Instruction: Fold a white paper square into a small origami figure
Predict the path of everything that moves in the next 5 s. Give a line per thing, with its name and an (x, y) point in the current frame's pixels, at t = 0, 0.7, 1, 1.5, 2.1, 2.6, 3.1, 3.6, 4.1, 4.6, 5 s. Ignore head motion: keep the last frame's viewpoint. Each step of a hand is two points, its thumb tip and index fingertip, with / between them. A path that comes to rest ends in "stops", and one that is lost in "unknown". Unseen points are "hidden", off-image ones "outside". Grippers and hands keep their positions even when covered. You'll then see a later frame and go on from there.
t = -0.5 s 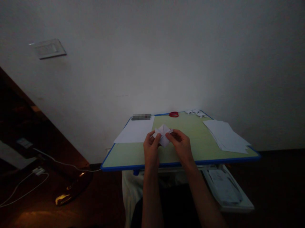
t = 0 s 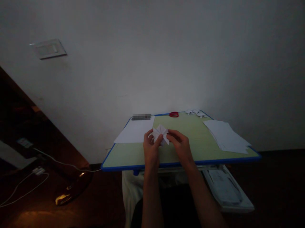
left hand: (162, 135)/(154, 130) (161, 136)/(161, 134) (161, 133)/(163, 135) (156, 134)/(151, 133) (156, 133)/(150, 132) (154, 133)/(151, 131) (157, 133)/(154, 131) (157, 134)/(154, 131) (158, 135)/(155, 132) (160, 135)/(158, 133) (162, 135)/(159, 132)
right hand: (167, 135)/(165, 131) (164, 137)/(164, 133) (165, 136)/(166, 135) (167, 140)/(162, 134) (164, 137)/(161, 134) (160, 142)/(156, 139) (159, 142)/(157, 139) (161, 143)/(157, 143) (158, 143)/(157, 142) (161, 139)/(161, 139) (163, 137)/(166, 138)

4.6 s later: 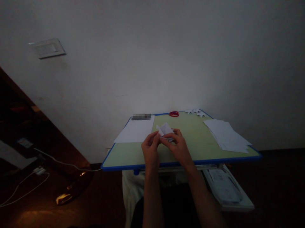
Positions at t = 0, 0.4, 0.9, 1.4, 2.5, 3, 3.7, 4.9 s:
white folded origami paper: (165, 130) (165, 130) (160, 129) (162, 129) (159, 130) stops
left hand: (160, 135)/(158, 132) (162, 135)/(159, 132) (156, 134)/(154, 131) (158, 134)/(155, 129) (155, 133)/(152, 131) stops
right hand: (161, 139)/(162, 139) (163, 137)/(167, 137) (163, 137)/(164, 136) (164, 135)/(166, 135) (164, 135)/(167, 134) (163, 136)/(167, 138) (165, 137)/(166, 136) (164, 137)/(165, 137)

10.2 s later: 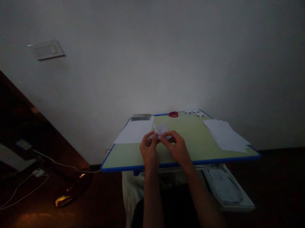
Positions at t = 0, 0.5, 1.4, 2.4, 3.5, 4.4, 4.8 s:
right hand: (161, 138)/(162, 138) (163, 135)/(164, 136) (164, 136)/(166, 136) (163, 137)/(164, 138) (164, 136)/(167, 135) (167, 133)/(174, 131) (170, 133)/(173, 130)

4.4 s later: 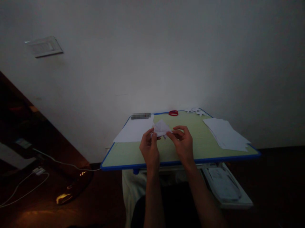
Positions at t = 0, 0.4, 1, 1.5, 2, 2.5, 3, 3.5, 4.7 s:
left hand: (156, 132)/(154, 129) (155, 133)/(153, 130) (155, 133)/(152, 130) (156, 133)/(153, 130) (157, 133)/(153, 130) (156, 133)/(151, 132) (163, 134)/(159, 130) (163, 134)/(160, 134) (162, 133)/(159, 135)
right hand: (168, 132)/(174, 129) (170, 131)/(173, 129) (169, 132)/(169, 135) (167, 132)/(167, 135) (166, 133)/(166, 138) (162, 136)/(164, 138) (166, 132)/(168, 133) stops

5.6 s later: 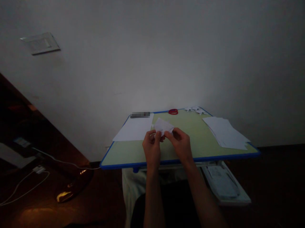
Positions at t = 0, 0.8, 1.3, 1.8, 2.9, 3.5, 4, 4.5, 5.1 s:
left hand: (161, 131)/(159, 133) (161, 133)/(159, 131) (162, 133)/(156, 131) (164, 133)/(153, 129) (164, 132)/(164, 133) (159, 131)/(160, 134) stops

